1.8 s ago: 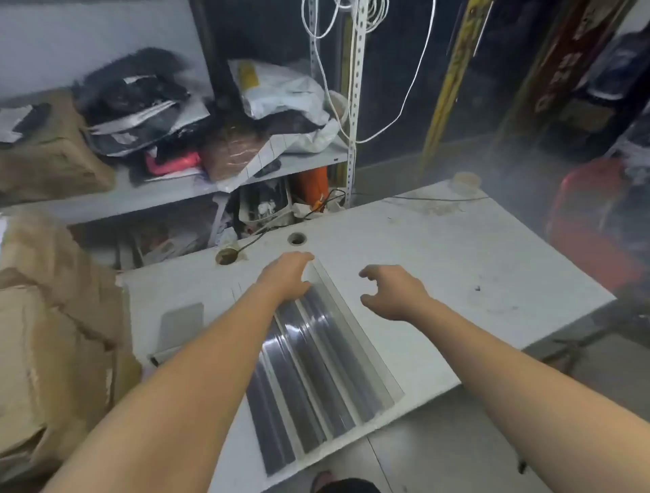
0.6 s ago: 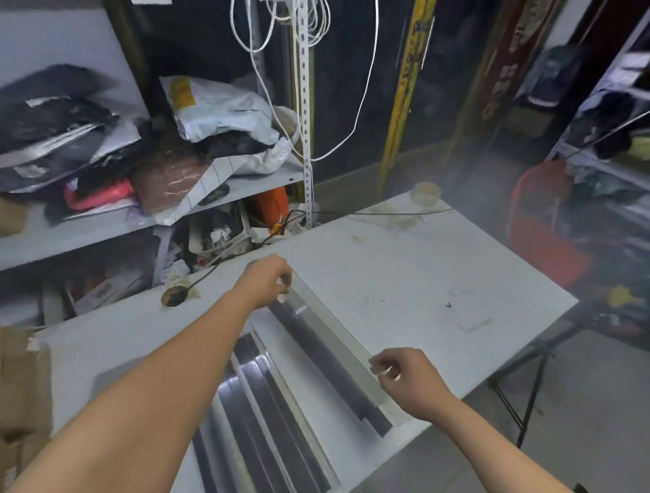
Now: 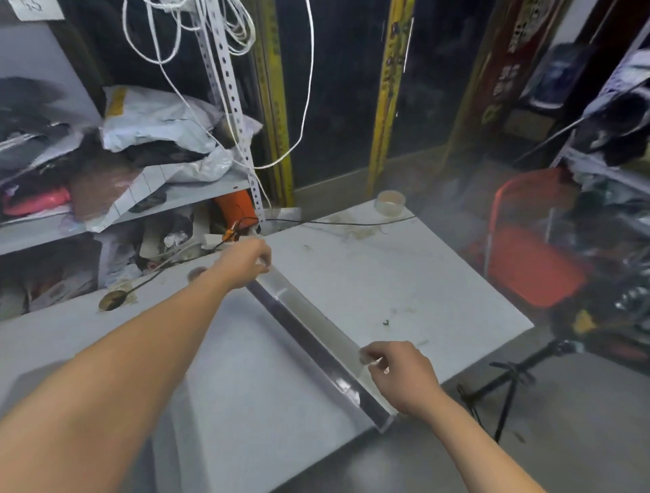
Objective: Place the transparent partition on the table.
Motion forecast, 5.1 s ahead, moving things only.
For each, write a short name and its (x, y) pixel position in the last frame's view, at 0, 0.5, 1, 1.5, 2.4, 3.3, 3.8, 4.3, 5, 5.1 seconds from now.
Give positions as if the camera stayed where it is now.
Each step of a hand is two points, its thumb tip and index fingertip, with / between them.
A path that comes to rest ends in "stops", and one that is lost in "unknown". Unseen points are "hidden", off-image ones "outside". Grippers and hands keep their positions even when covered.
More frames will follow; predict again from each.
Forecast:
transparent partition with dark base strip: (317, 341) (364, 299) (388, 277) (396, 271) stops
left hand: (269, 268)/(269, 266) (326, 243)/(325, 239) (361, 225)/(360, 222) (367, 216)/(368, 213) (361, 214)/(359, 202) (233, 341)/(217, 309) (46, 448)/(40, 392) (21, 434)/(23, 385) (125, 366)/(148, 352) (129, 368)/(152, 359)
right hand: (375, 364)/(357, 356) (415, 329)/(401, 324) (431, 306)/(418, 300) (440, 295)/(428, 293) (434, 290)/(433, 273) (358, 340)/(339, 315) (207, 392)/(197, 357) (170, 412)/(165, 377) (172, 427)/(184, 398) (172, 438)/(185, 411)

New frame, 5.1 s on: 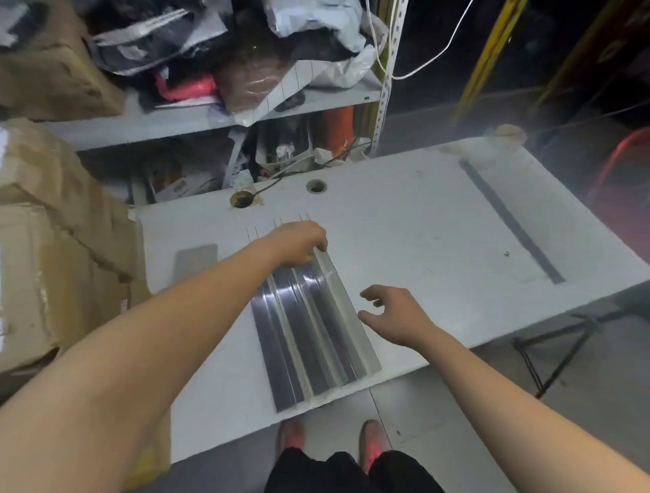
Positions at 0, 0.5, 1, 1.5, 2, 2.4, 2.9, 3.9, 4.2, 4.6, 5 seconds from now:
transparent partition with dark base strip: (338, 313) (337, 311) (358, 300) (418, 281) (451, 257) (454, 235) (460, 232) stops
left hand: (308, 251)/(323, 248) (305, 249)/(307, 247) (327, 225)/(326, 221) (393, 200)/(394, 196) (429, 186)/(428, 181) (440, 169)/(439, 165) (443, 166)/(444, 163) (447, 164)/(443, 145) (432, 182)/(421, 159) (367, 240)/(342, 213) (280, 297)/(260, 272)
right hand: (362, 310)/(361, 294) (361, 327)/(351, 318) (415, 332)/(404, 332) (483, 322)/(470, 317) (515, 294)/(501, 288) (514, 266)/(503, 267) (520, 263)/(509, 261) (512, 240)/(512, 221) (500, 232)/(495, 203) (455, 256)/(445, 222) (395, 289)/(381, 255)

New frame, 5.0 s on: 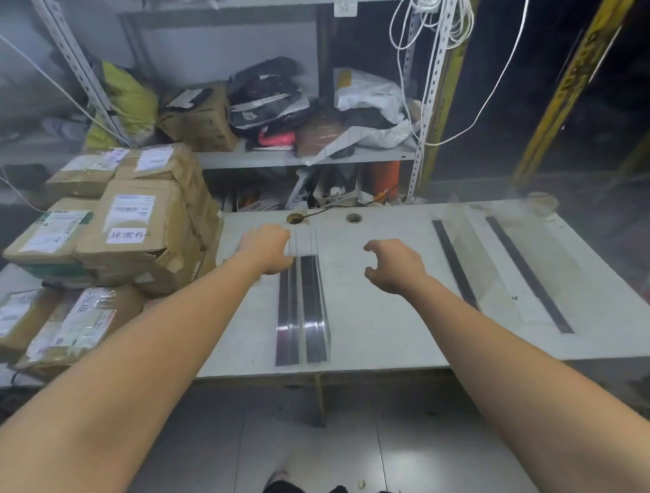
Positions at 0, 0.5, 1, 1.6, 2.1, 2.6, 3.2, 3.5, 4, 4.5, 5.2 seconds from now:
transparent partition with dark base strip: (316, 305) (316, 305) (316, 305) (317, 303) (328, 291) (376, 280) (397, 276) stops
left hand: (292, 255)/(285, 240) (270, 256)/(267, 245) (291, 242)/(293, 234) (308, 246)/(313, 249) (318, 231)/(321, 235) (361, 208)/(367, 209) (390, 214)/(391, 209) (392, 213)/(394, 209) (388, 216)/(401, 204) (362, 212)/(371, 196) (265, 237)/(268, 219)
right hand: (370, 264)/(367, 243) (328, 267)/(334, 249) (328, 276)/(335, 265) (324, 295)/(327, 284) (347, 304)/(343, 297) (405, 308)/(398, 298) (427, 302)/(420, 291) (421, 299)/(413, 289) (413, 299)/(418, 285) (411, 285)/(421, 269) (337, 257)/(338, 236)

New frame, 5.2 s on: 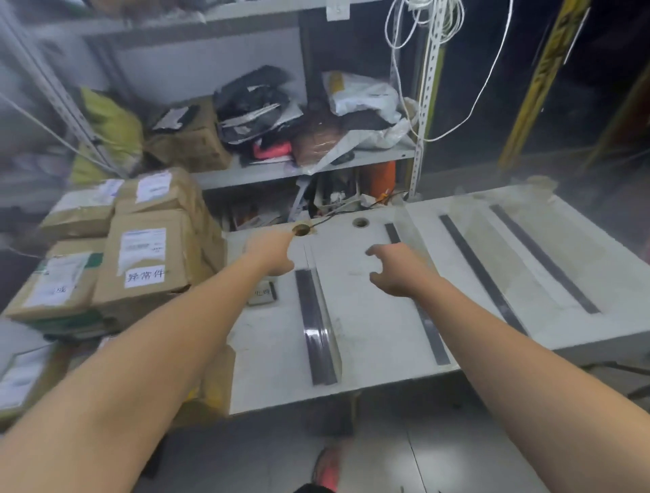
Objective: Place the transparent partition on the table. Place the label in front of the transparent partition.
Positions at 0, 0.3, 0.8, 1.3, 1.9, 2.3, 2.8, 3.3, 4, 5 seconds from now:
transparent partition with dark base strip: (320, 320) (320, 320) (320, 320) (321, 325) (332, 304) (343, 298) (347, 294) stops
left hand: (290, 258)/(288, 238) (270, 272)/(270, 258) (287, 267)/(291, 257) (293, 263)/(299, 266) (318, 230)/(322, 233) (329, 228)/(332, 230) (330, 225)/(334, 226) (334, 225)/(337, 225) (321, 225)/(326, 214) (260, 283)/(253, 263)
right hand: (372, 270)/(367, 247) (343, 279)/(339, 256) (330, 295)/(334, 281) (328, 313)/(325, 309) (354, 317)/(348, 309) (360, 310)/(347, 307) (361, 303)/(357, 295) (365, 302)/(360, 295) (354, 295)/(361, 285) (313, 288)/(312, 268)

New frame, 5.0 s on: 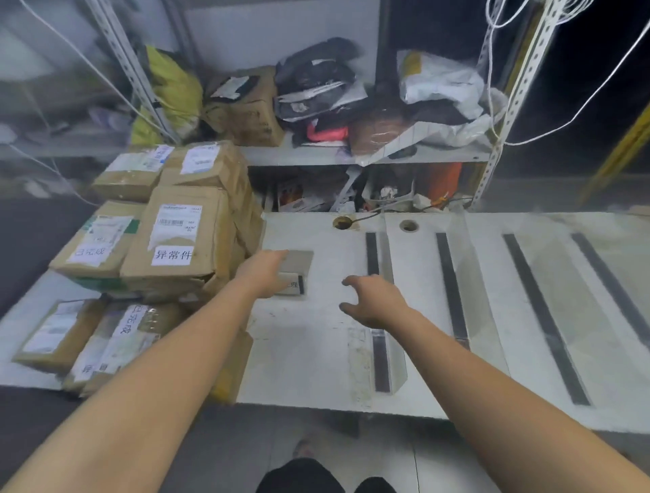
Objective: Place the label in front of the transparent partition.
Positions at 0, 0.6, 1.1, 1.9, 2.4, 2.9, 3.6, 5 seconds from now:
label stand reading 待处理: (288, 284) (288, 284) (286, 271) (284, 254) (299, 225) (331, 209) (339, 240) (334, 242)
label stand reading 异常件: hidden hidden (287, 281) (293, 273) (325, 252) (388, 207) (404, 206) (566, 228)
left hand: (287, 280)/(284, 256) (270, 282)/(284, 266) (280, 270)/(282, 262) (278, 256)/(278, 247) (296, 228)/(295, 218) (325, 208)/(326, 199) (332, 238)/(336, 233) (439, 216)/(432, 211)
right hand: (341, 299)/(344, 276) (325, 296)/(328, 282) (312, 291)/(310, 281) (304, 272)/(303, 266) (335, 248)/(333, 241) (401, 208)/(397, 200) (416, 208)/(420, 201) (587, 227)/(584, 216)

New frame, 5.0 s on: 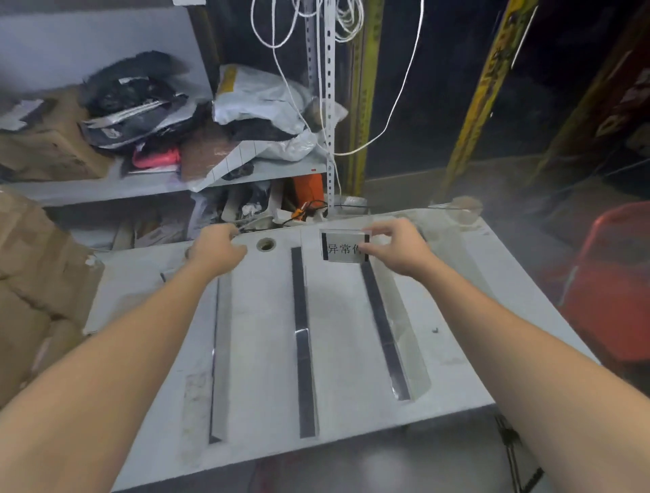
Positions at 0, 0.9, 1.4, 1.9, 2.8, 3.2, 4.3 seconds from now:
label stand reading 异常件: (344, 247) (410, 244) (403, 245) (405, 240) (403, 247) stops
left hand: (243, 247)/(240, 241) (347, 229)/(337, 216) (354, 228)/(347, 217) (348, 231)/(341, 218) (236, 321)/(217, 287) (106, 409)/(87, 372) (69, 361)/(71, 323)
right hand: (360, 244)/(363, 231) (422, 243)/(422, 238) (418, 244)/(412, 238) (406, 235)/(408, 227) (333, 277)/(323, 252) (223, 336)/(209, 313) (129, 339)/(127, 335)

